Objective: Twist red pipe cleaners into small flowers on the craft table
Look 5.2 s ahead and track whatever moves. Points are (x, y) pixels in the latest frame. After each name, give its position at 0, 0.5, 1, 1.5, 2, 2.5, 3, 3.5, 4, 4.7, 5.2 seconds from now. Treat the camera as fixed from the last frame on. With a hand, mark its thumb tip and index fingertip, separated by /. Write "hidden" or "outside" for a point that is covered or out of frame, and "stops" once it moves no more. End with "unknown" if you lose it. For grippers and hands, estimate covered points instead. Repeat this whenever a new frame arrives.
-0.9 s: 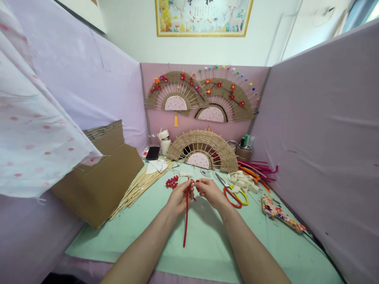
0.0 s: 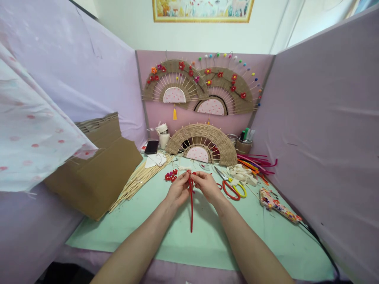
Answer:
red pipe cleaner: (192, 195) (199, 190) (199, 191) (198, 188) (189, 173) (194, 180) (196, 181) (193, 201) (187, 197) (190, 202) (185, 196)
left hand: (190, 172)/(190, 173) (192, 174)/(191, 173) (193, 177)/(194, 176) (192, 176)/(192, 172) (191, 173)/(189, 172) (194, 177)/(193, 176) (197, 179)/(195, 180) (198, 181)/(195, 186) (193, 178)/(192, 180) stops
right hand: (190, 175)/(192, 178) (192, 174)/(193, 176) (192, 175)/(194, 178) (193, 174)/(191, 175) (191, 176)/(187, 177) (195, 174)/(192, 173) (194, 176)/(193, 177) (196, 180)/(194, 182) (196, 175)/(193, 174) (196, 178)/(195, 181) (196, 178)/(193, 175)

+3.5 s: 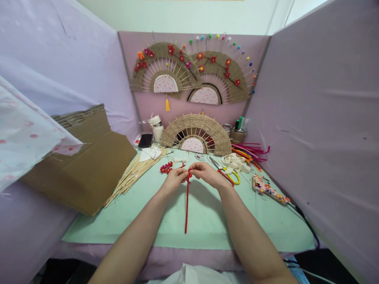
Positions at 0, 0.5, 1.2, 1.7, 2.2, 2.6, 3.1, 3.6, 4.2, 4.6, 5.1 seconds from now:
red pipe cleaner: (188, 191) (181, 188) (184, 192) (180, 187) (180, 183) (180, 183) (179, 181) (183, 183) (183, 182) (186, 183) (186, 187)
left hand: (192, 172)/(189, 176) (187, 169)/(186, 171) (190, 171)/(189, 173) (188, 171)/(188, 170) (190, 169)/(189, 170) (191, 170)/(189, 171) (187, 169)/(184, 172) (186, 166)/(186, 168) (184, 165)/(181, 166) (184, 166)/(182, 166) (187, 169)/(186, 168)
right hand: (190, 171)/(188, 173) (189, 165)/(186, 165) (189, 169)/(189, 172) (189, 169)/(187, 166) (189, 168)/(188, 168) (190, 166)/(189, 169) (188, 165)/(187, 169) (188, 165)/(189, 170) (185, 169)/(185, 171) (186, 170)/(185, 171) (188, 168)/(188, 171)

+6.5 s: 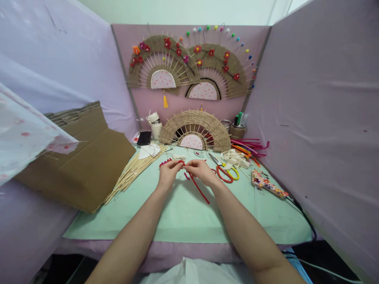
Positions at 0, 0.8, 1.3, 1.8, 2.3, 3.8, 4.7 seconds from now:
red pipe cleaner: (192, 177) (185, 175) (176, 174) (171, 166) (177, 156) stops

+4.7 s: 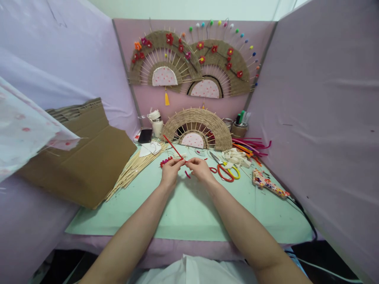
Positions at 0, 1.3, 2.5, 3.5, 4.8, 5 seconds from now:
red pipe cleaner: (178, 154) (180, 156) (191, 160) (184, 158) (186, 158) (187, 157)
left hand: (185, 160)/(184, 161) (186, 161)/(184, 163) (192, 166)/(190, 163) (184, 165)/(180, 165) (186, 162)/(185, 162) (187, 163)/(185, 161)

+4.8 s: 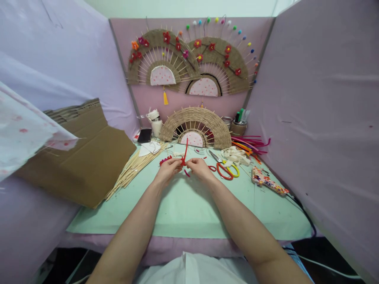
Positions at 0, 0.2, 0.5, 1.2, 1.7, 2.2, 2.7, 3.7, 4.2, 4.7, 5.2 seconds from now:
right hand: (186, 163)/(186, 166) (185, 162)/(185, 167) (190, 155)/(190, 156) (188, 156)/(188, 155) (192, 161)/(185, 159) (190, 163)/(186, 165) (187, 160)/(182, 158) (187, 160)/(181, 158) (187, 159)/(184, 157) (186, 160)/(182, 159) (185, 160)/(183, 161)

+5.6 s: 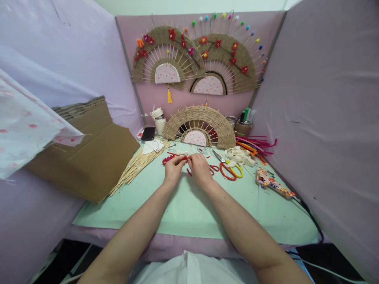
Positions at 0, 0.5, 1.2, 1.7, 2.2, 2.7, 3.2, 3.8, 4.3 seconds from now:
right hand: (189, 159)/(188, 161) (191, 160)/(193, 164) (190, 159)/(184, 160) (188, 160)/(185, 160) (190, 160)/(189, 162) (190, 159)/(190, 162) (189, 161)/(189, 163) (190, 163)/(190, 165) (189, 166)/(190, 169)

